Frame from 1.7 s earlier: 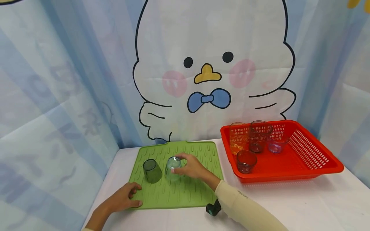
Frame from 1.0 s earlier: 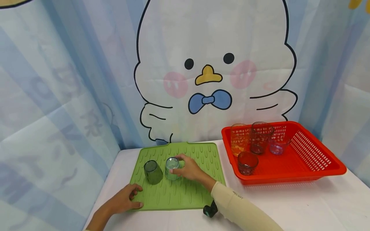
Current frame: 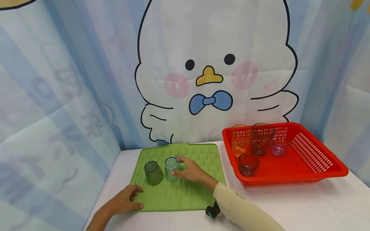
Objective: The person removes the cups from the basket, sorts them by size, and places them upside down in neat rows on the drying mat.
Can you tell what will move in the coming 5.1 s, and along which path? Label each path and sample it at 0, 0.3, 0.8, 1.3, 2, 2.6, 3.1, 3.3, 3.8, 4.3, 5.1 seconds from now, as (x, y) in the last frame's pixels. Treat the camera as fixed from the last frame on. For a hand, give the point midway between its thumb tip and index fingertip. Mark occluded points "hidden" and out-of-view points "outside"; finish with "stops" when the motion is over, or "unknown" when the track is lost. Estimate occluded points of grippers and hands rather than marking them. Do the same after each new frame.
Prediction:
small smoky gray cup: (249, 164) (249, 164) (249, 164) (249, 164) (249, 164) (249, 164) (249, 164) (249, 165) (249, 164) (249, 164) (256, 158)
right hand: (174, 162) (177, 162) (183, 170) (206, 174) (244, 154) (250, 153) (250, 161) (249, 163) (247, 163) (248, 162) (255, 157)

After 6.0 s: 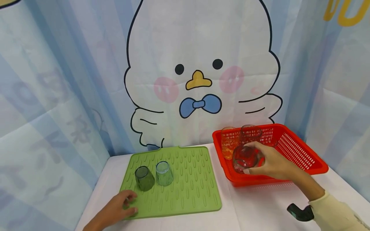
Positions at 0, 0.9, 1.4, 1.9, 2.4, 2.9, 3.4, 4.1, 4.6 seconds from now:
small smoky gray cup: (245, 159) (227, 187) (217, 203) (208, 215) (205, 217) (204, 221) (204, 222) (203, 221) (201, 218)
left hand: (140, 202) (177, 208) (191, 211) (197, 214) (199, 215) (198, 220) (200, 222) (199, 221) (198, 217)
right hand: (243, 159) (225, 187) (216, 203) (206, 215) (204, 218) stops

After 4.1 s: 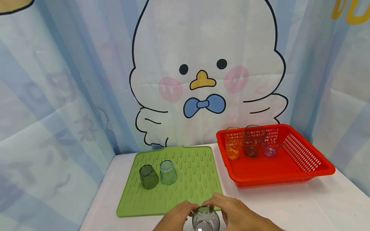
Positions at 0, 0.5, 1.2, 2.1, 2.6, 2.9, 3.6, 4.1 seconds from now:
small smoky gray cup: (206, 220) (205, 216) (208, 216) (204, 214) (206, 213) (205, 213) (202, 213) (206, 207)
left hand: (202, 220) (202, 216) (205, 215) (199, 208) (197, 208) (196, 211) (193, 212) (178, 211)
right hand: (205, 220) (206, 218) (201, 216) (208, 215) (213, 210) (213, 209) (208, 208) (212, 203)

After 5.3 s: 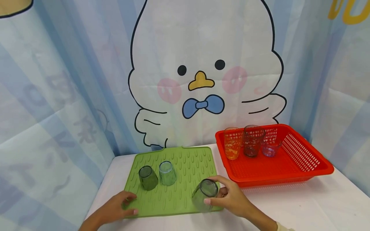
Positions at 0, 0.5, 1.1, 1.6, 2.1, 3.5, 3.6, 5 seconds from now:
small smoky gray cup: (205, 194) (195, 186) (190, 176) (188, 171) stops
right hand: (207, 189) (196, 179) (189, 170) (186, 165) (185, 164) (187, 165) (189, 166) (255, 145)

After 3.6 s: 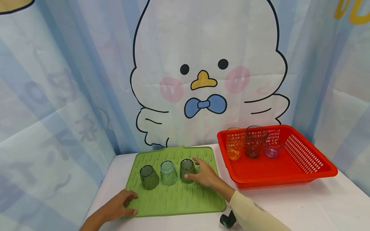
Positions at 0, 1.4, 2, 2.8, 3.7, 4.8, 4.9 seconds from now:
right hand: (190, 166) (258, 146) (270, 134) (272, 136) (273, 139) (275, 144) (275, 144)

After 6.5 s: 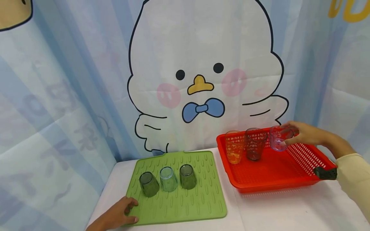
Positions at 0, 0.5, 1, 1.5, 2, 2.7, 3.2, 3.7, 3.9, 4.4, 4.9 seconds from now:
pale blue-violet transparent cup: (280, 139) (278, 140) (268, 146) (249, 165) (227, 191) (212, 211) (210, 215) (207, 214) (205, 211) (206, 212) (202, 211)
left hand: (140, 210) (140, 212) (148, 209) (168, 204) (190, 203) (207, 211) (208, 215) (206, 213) (205, 211) (203, 209) (199, 206)
right hand: (280, 136) (278, 138) (268, 146) (248, 166) (226, 191) (211, 211) (207, 214) (208, 211) (206, 212) (198, 212) (201, 214)

